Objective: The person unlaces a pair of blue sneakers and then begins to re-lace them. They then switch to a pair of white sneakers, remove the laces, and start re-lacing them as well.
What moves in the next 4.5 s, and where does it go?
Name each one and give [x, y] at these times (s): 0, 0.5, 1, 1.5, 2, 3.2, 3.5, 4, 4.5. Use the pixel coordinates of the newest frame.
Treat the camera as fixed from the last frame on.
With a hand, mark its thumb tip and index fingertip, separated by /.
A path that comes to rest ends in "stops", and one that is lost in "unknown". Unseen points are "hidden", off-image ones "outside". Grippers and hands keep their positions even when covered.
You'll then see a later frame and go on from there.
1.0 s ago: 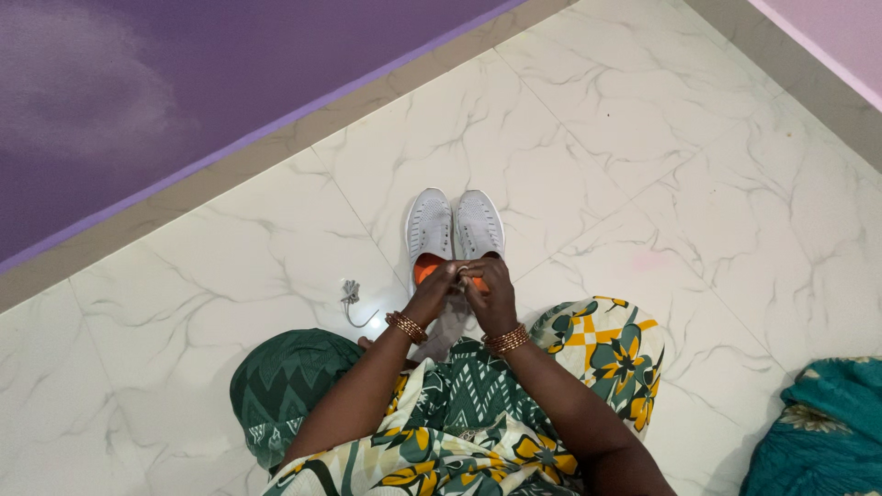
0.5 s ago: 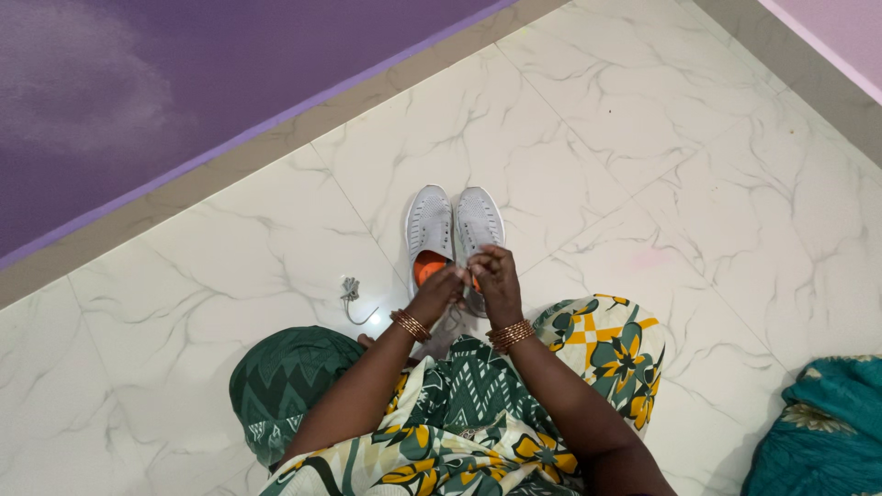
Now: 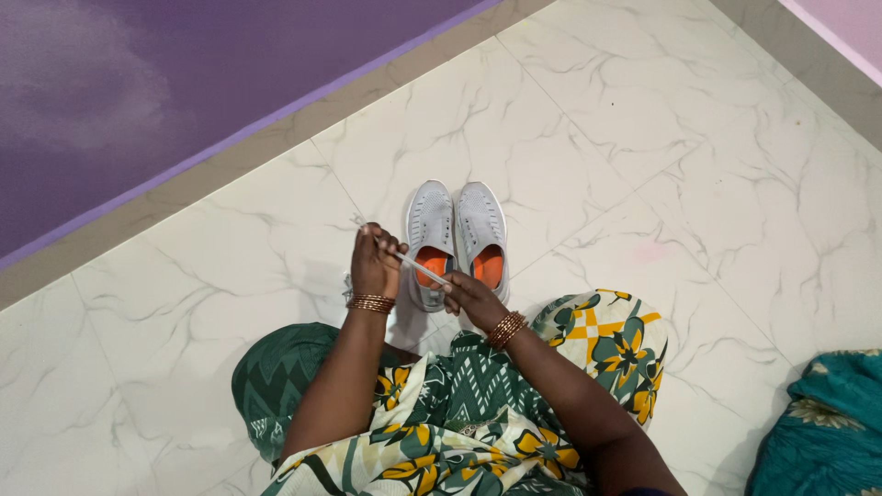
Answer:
light grey sneaker with orange insole: [482, 241] [482, 241] [482, 241] [482, 241] [482, 241] [482, 241] [482, 241] [496, 247] [502, 239]
grey shoelace: [420, 269] [396, 276] [396, 290] [453, 258] [569, 232] [541, 226] [543, 225] [542, 232] [542, 232]
left hand: [365, 227]/[378, 235] [343, 227]/[352, 233] [328, 233]/[341, 244] [394, 239]/[405, 247] [419, 249]/[424, 245] [415, 254]/[420, 249] [419, 264]/[417, 258] [440, 285]/[434, 270] [454, 299]/[428, 258]
right hand: [445, 284]/[434, 291] [429, 302]/[431, 310] [431, 310]/[433, 319] [496, 267]/[494, 276] [573, 215]/[574, 226] [532, 262]/[542, 237] [522, 256]/[530, 235] [493, 283]/[496, 258] [517, 277]/[510, 250]

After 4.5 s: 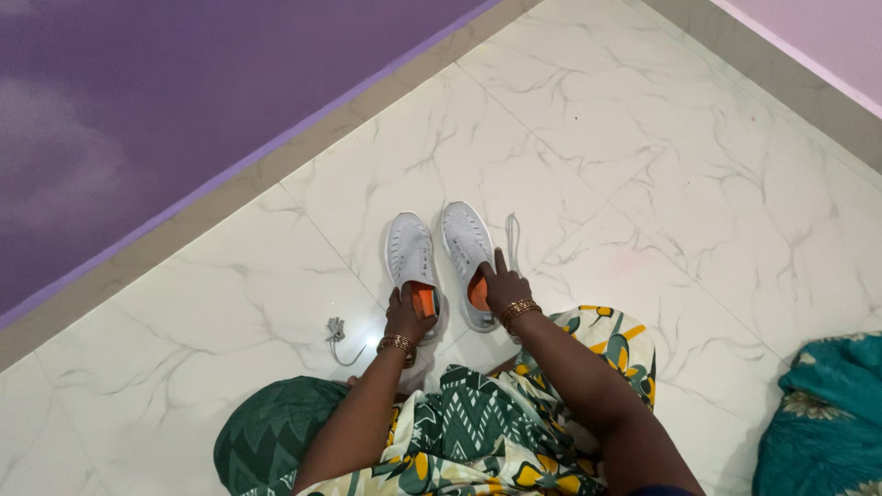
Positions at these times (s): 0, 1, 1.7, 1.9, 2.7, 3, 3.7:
grey shoelace: [335, 332] hidden hidden [382, 287] [450, 292] [469, 278] [448, 257]
left hand: [435, 321]/[405, 282] [340, 313]/[312, 310] [343, 283]/[346, 284] [380, 285]/[383, 270] [427, 306]/[425, 297] [416, 295]/[410, 295] [285, 265]/[300, 280]
right hand: [495, 291]/[485, 266] [490, 286]/[480, 268] [471, 272]/[466, 257] [434, 303]/[433, 274] [477, 278]/[465, 268] [548, 245]/[544, 228] [619, 231]/[614, 222]

